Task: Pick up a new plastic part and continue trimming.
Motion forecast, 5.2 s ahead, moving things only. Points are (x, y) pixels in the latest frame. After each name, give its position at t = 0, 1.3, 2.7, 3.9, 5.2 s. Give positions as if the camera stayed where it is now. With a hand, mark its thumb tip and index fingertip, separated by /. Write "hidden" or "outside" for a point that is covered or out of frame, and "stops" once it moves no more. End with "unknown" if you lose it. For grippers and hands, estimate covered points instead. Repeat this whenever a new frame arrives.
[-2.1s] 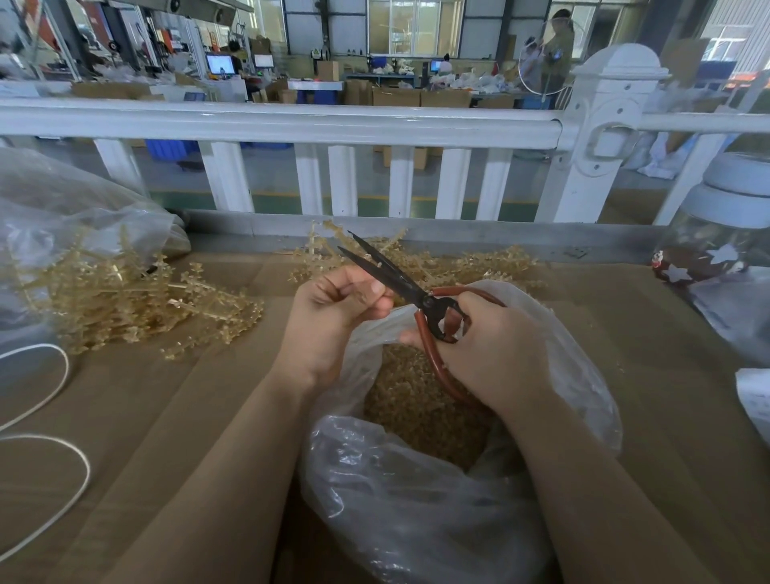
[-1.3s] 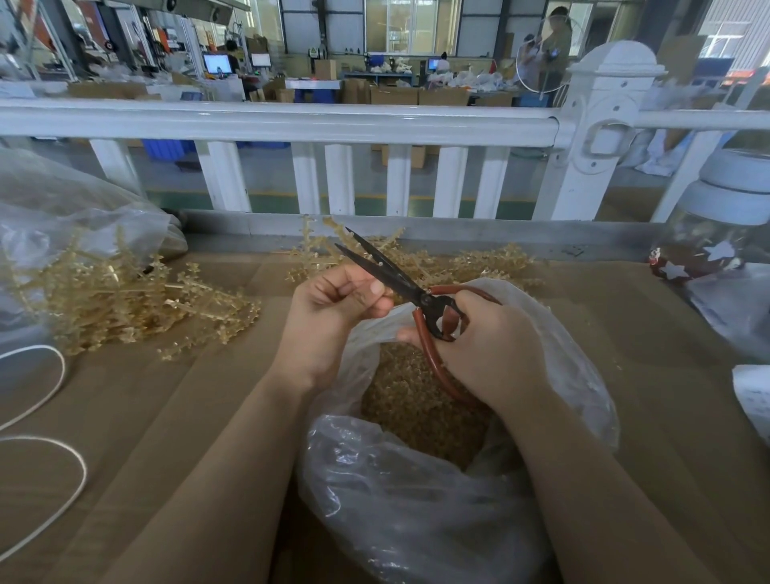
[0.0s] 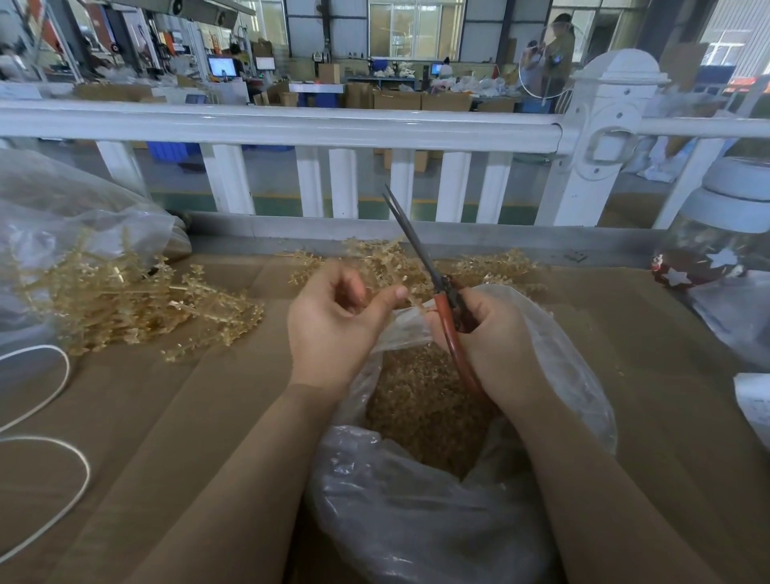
red-handled scissors: (444, 293) (436, 299) (432, 309) stops
gold plastic star sprig: (403, 295) (374, 290) (380, 299) stops
left hand: (399, 287)/(363, 301) (370, 280)/(370, 286) (379, 291)/(392, 292) (367, 279)/(381, 284) (381, 280)/(389, 293)
right hand: (421, 310)/(426, 310) (400, 329)/(439, 309) (401, 335)/(448, 323) stops

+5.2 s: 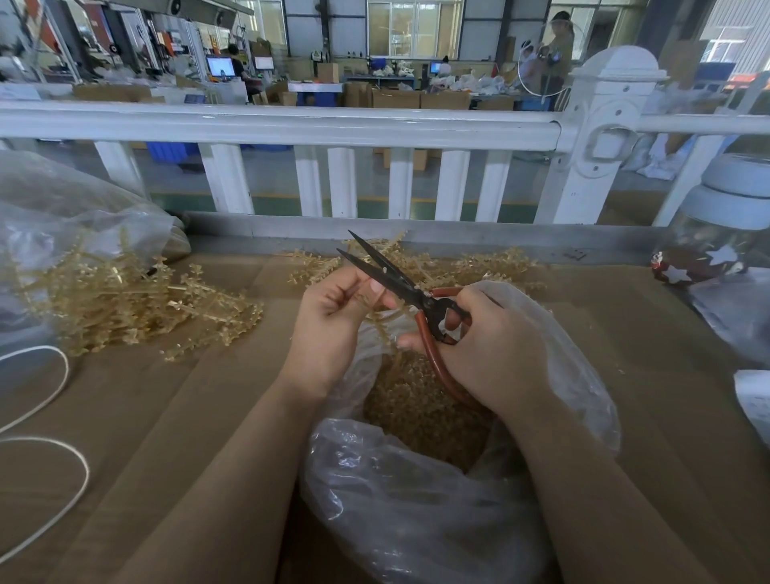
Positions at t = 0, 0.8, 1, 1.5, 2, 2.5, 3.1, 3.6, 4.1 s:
red-handled scissors: (428, 303) (426, 306) (439, 288) (445, 288) (476, 270) (435, 295) (430, 312) stops
gold plastic star sprig: (375, 301) (375, 305) (377, 307) (408, 303) (413, 292) (352, 252) (338, 245) (370, 255) (367, 252)
left hand: (378, 279)/(387, 291) (373, 283)/(387, 293) (376, 283)/(391, 284) (407, 296)/(383, 261) (413, 320)/(412, 318) (362, 276)/(365, 267) (345, 276)/(346, 262) (371, 288)/(373, 278) (369, 284)/(374, 275)
right hand: (399, 334)/(447, 327) (397, 336)/(449, 334) (407, 318)/(437, 318) (421, 313)/(429, 319) (440, 291)/(444, 300) (405, 324)/(421, 313) (403, 332)/(435, 317) (402, 332)/(433, 312) (401, 328)/(429, 313)

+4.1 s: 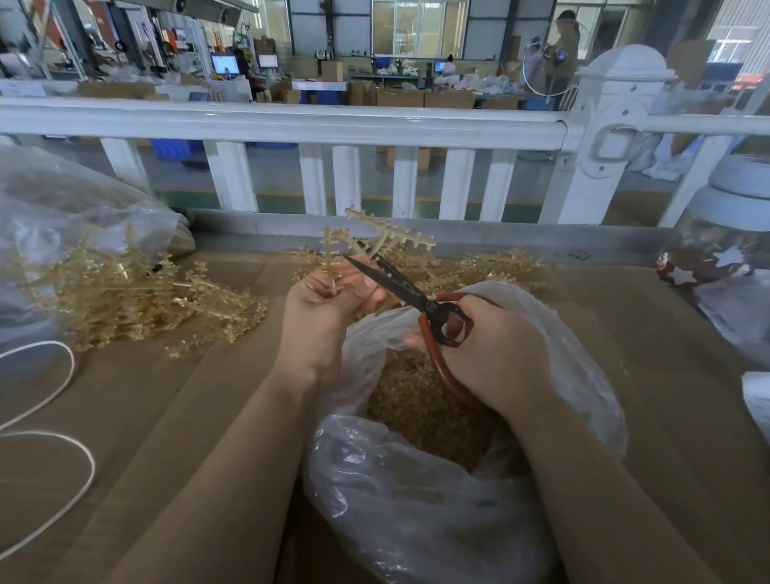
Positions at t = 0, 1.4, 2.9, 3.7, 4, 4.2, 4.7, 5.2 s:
red-handled scissors: (433, 311) (436, 306) (430, 317) (446, 291) (443, 292) (444, 292) (437, 302) (434, 309)
gold plastic star sprig: (373, 250) (396, 268) (340, 250) (415, 296) (417, 298) (414, 297) (400, 278) (389, 281)
left hand: (375, 283)/(380, 273) (391, 300)/(395, 296) (341, 268)/(350, 266) (422, 320)/(423, 322) (424, 318)/(424, 327) (414, 314)/(417, 319) (388, 288)/(384, 293) (370, 290)/(376, 294)
right hand: (406, 327)/(434, 312) (407, 329)/(436, 310) (400, 338)/(425, 315) (424, 309)/(431, 317) (424, 315)/(431, 322) (422, 318)/(427, 323) (411, 319)/(439, 311) (409, 332)/(443, 319)

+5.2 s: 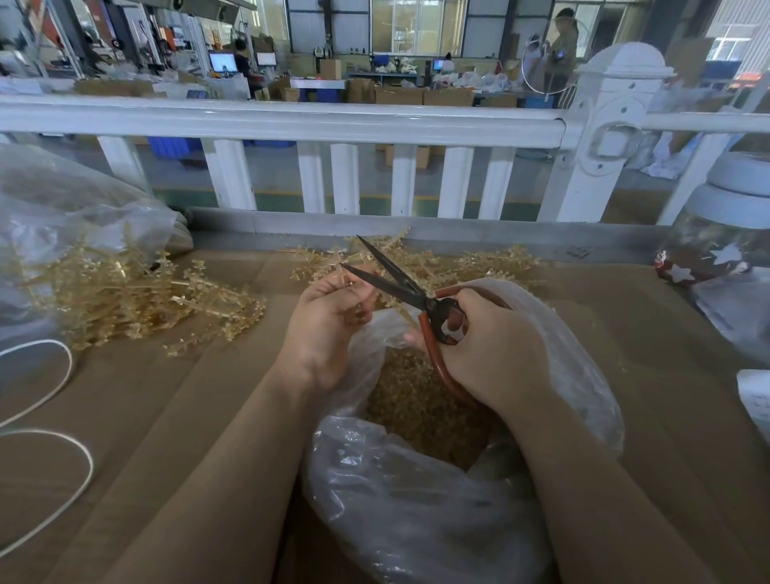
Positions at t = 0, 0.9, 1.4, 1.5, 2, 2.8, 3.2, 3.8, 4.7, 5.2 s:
red-handled scissors: (433, 307) (431, 308) (446, 295) (451, 292) (449, 285) (465, 277) (454, 279) (454, 283) (432, 305) (431, 305)
gold plastic star sprig: (387, 279) (388, 272) (388, 265) (393, 273) (412, 283) (419, 292) (396, 273) (375, 269) (380, 267) (379, 263)
left hand: (369, 288)/(375, 292) (372, 287)/(373, 294) (368, 275)/(390, 274) (366, 273)/(387, 271) (396, 289)/(398, 314) (414, 319)/(413, 330) (379, 281)/(387, 286) (356, 270)/(360, 266) (374, 280)/(380, 270) (374, 280)/(379, 269)
right hand: (408, 330)/(441, 317) (402, 329)/(429, 308) (417, 311)/(446, 321) (422, 307)/(445, 317) (425, 307)/(431, 311) (436, 297)/(447, 309) (426, 299)/(438, 312) (421, 303)/(438, 309) (404, 327)/(439, 314) (405, 324)/(436, 315)

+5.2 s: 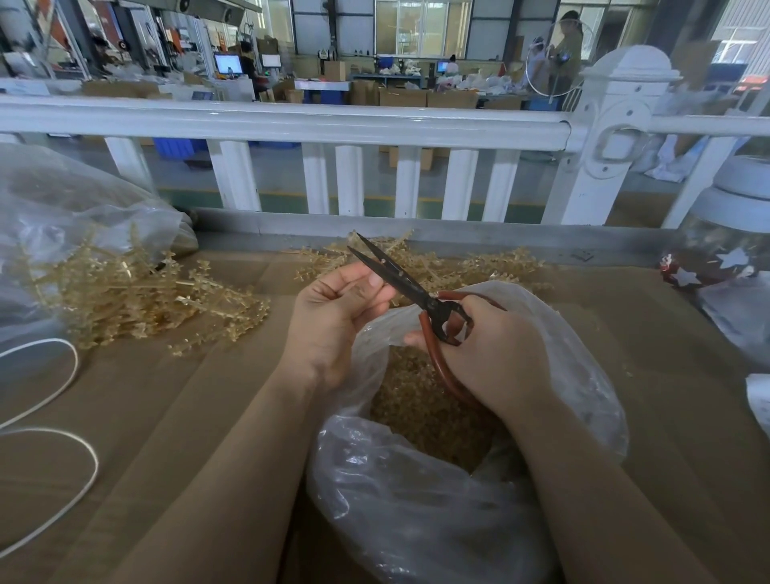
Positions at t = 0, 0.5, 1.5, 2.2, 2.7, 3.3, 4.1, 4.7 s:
red-handled scissors: (434, 307) (435, 303) (435, 305) (433, 305) (442, 288) (443, 295) (433, 302) (434, 301)
gold plastic star sprig: (383, 265) (390, 260) (396, 252) (394, 250) (417, 281) (415, 261) (392, 250) (397, 245)
left hand: (378, 282)/(383, 271) (392, 288)/(393, 286) (387, 294)/(394, 285) (386, 291)/(391, 287) (423, 322)/(424, 311) (391, 283)/(393, 293) (377, 276)/(387, 275) (376, 275)/(385, 277)
right hand: (409, 326)/(439, 317) (406, 329)/(437, 318) (412, 327)/(452, 332) (409, 330)/(442, 320) (421, 312)/(431, 318) (413, 319)/(435, 312) (405, 328)/(454, 334) (405, 323)/(460, 334)

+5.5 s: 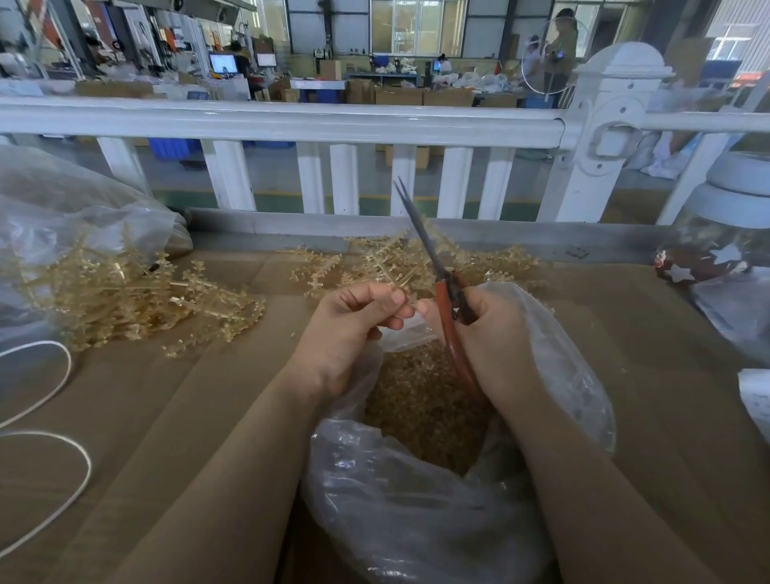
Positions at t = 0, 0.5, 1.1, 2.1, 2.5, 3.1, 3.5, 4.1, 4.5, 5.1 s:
red-handled scissors: (446, 281) (439, 287) (430, 298) stops
gold plastic star sprig: (415, 275) (420, 276) (398, 259) (396, 255) (403, 255) (406, 254) (412, 265) (407, 275) (400, 276) (400, 275)
left hand: (402, 297)/(406, 307) (415, 308)/(414, 312) (389, 288)/(390, 287) (376, 284)/(383, 284) (377, 282)/(387, 278) (378, 281)/(387, 280) (385, 289)/(386, 298) (394, 293)/(396, 300) (386, 284)/(398, 276) (382, 282)/(396, 275)
right hand: (420, 302)/(432, 318) (418, 310)/(422, 309) (403, 320)/(427, 314) (406, 326)/(448, 326) (406, 323)/(451, 328) (406, 320)/(449, 326) (405, 322)/(447, 323) (403, 320)/(444, 320) (406, 323)/(441, 317) (404, 325)/(437, 322)

